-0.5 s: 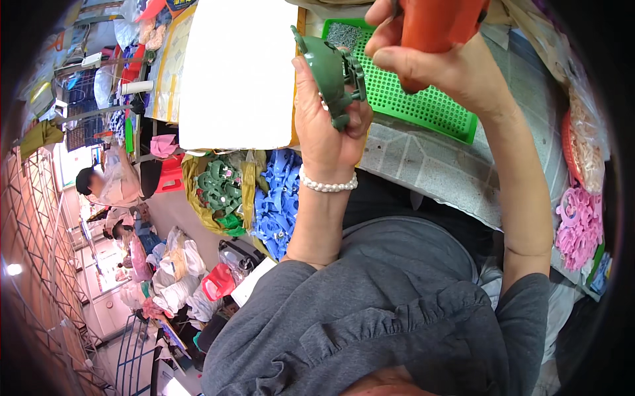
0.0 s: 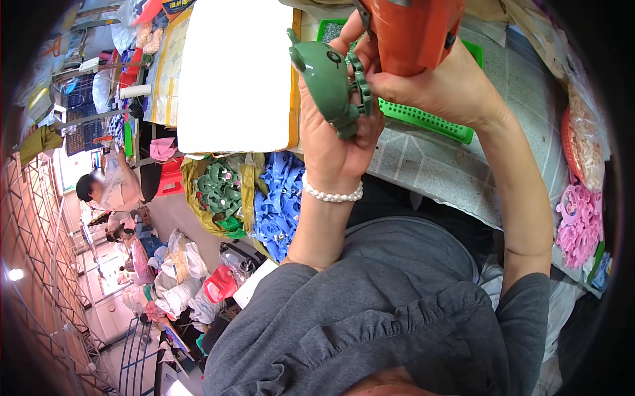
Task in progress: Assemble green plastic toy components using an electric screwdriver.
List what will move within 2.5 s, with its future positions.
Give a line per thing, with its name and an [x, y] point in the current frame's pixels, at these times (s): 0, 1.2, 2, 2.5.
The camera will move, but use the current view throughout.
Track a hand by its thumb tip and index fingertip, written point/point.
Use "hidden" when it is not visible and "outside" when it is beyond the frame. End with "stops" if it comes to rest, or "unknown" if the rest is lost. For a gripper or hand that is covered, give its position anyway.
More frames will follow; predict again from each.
green plastic toy assembly: [330, 84] [342, 81] [329, 76] [288, 104]
orange electric screwdriver: [413, 32] [410, 37] [376, 27] outside
left hand: [300, 60]/[345, 32] [309, 66]/[351, 70] [307, 73]/[333, 70] [258, 99]/[300, 111]
right hand: [371, 82]/[347, 40] [362, 81]/[354, 38] [359, 79]/[349, 40] outside

